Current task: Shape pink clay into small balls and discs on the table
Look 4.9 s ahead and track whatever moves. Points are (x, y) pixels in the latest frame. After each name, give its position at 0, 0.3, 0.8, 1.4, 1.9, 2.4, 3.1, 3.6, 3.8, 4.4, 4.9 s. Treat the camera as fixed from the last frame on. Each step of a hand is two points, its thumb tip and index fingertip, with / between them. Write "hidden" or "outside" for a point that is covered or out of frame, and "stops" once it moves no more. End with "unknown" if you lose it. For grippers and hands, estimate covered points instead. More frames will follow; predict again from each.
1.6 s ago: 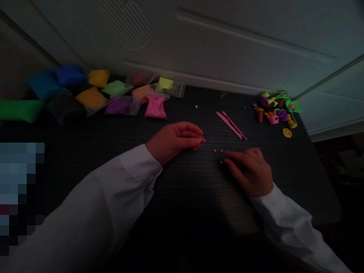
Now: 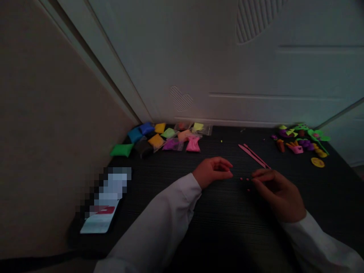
small pink clay ball: (249, 190) (249, 190) (249, 190) (249, 190) (249, 190) (249, 190) (248, 188) (252, 188) (256, 185) (260, 184) (261, 185)
pink clay lump: (232, 175) (231, 174) (230, 175) (229, 172) (228, 170) stops
left hand: (233, 177)/(232, 168) (232, 177)/(230, 168) (232, 177)/(230, 172) (230, 171)/(227, 170) stops
right hand: (254, 184)/(257, 183) (260, 181)/(259, 173) (260, 181)/(257, 178) (264, 179)/(265, 180) (266, 179)/(271, 183) (263, 181)/(260, 176) (252, 191)/(246, 189) (254, 191)/(253, 187) (258, 190)/(256, 182) (261, 187)/(262, 183) (262, 186)/(265, 183)

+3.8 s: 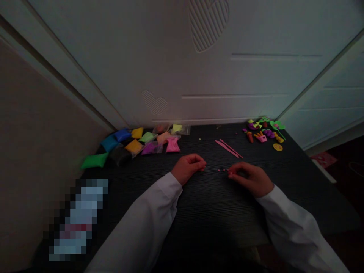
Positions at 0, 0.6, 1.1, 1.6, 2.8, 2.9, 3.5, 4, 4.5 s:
small pink clay ball: (230, 174) (232, 173) (233, 173) (233, 170) stops
right hand: (231, 178)/(229, 172) (233, 175)/(234, 172) (233, 174)/(236, 171) (235, 172)/(236, 170) (237, 169)/(235, 171) (235, 171)/(234, 170) (237, 169)/(235, 172) (234, 171)/(230, 166) (234, 171)/(236, 172)

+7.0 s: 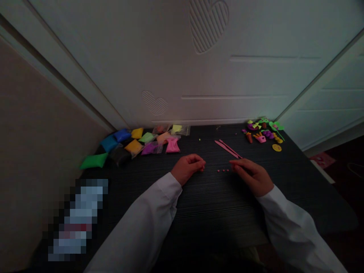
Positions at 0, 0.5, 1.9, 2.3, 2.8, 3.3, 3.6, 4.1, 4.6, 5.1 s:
right hand: (237, 170)/(230, 163) (236, 168)/(233, 163) (235, 170)/(234, 168) (234, 171)/(234, 167) (237, 170)/(240, 169) (238, 169)/(235, 167) (239, 169)/(239, 171) (238, 170)/(234, 166) (237, 171)/(239, 169) (237, 171)/(235, 166)

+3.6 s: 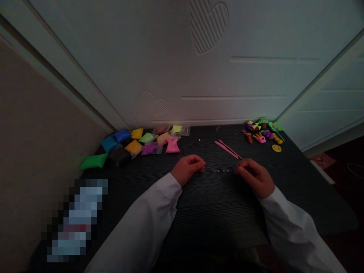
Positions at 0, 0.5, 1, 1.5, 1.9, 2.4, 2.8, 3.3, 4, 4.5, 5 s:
small pink clay ball: (237, 168) (236, 166) (237, 168) (236, 166) (236, 167) (235, 168) (234, 169) (231, 169) (223, 182) (223, 186) (224, 182)
right hand: (239, 170)/(239, 172) (238, 170)/(234, 166) (237, 172)/(239, 170) (237, 171)/(235, 167) (237, 171)/(233, 167) (236, 172)/(234, 167) (235, 173)/(234, 168) (232, 175)/(229, 169) (230, 190)/(225, 179) (233, 197)/(222, 184) (234, 192)/(226, 181)

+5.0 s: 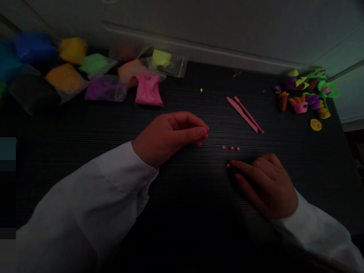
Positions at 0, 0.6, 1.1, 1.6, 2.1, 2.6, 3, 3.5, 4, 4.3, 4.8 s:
small pink clay ball: (228, 165) (228, 164) (229, 160) (227, 160) (227, 161) (226, 160) (227, 159) (228, 158) (230, 160) (230, 162) (240, 154)
right hand: (239, 181)/(231, 164) (238, 179)/(229, 165) (237, 178)/(228, 160) (239, 176)/(231, 157) (240, 178)/(231, 163) (238, 178)/(227, 160) (239, 178)/(229, 160) (237, 177)/(228, 159) (240, 176)/(232, 160) (238, 172)/(235, 159) (244, 162)/(242, 154)

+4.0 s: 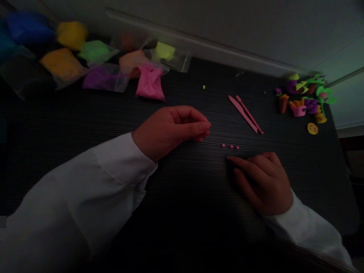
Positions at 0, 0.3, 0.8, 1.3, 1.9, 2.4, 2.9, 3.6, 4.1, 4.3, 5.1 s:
small pink clay ball: (229, 159) (228, 160) (239, 152) (243, 148) stops
pink clay lump: (208, 128) (208, 128) (209, 127) (209, 128) (209, 128) (209, 134) (209, 134) (212, 138) (205, 129) (211, 140) (211, 125)
left hand: (209, 126)/(208, 126) (209, 126)/(209, 126) (209, 126)/(209, 126) (209, 126)/(209, 126) (209, 129)/(208, 127) (210, 135)/(210, 130) (208, 133)/(210, 128) (212, 137)/(218, 129) (211, 126)/(205, 135) (216, 139)/(213, 138) (209, 130)/(213, 126)
right hand: (238, 174)/(231, 158) (236, 170)/(234, 157) (242, 161)/(241, 153) (246, 155)/(245, 146) (246, 156)/(244, 144) (246, 155)/(244, 146) (247, 155)/(244, 145) (253, 154)/(251, 145) (248, 152)/(246, 143) (247, 152)/(244, 143) (264, 147)/(258, 137)

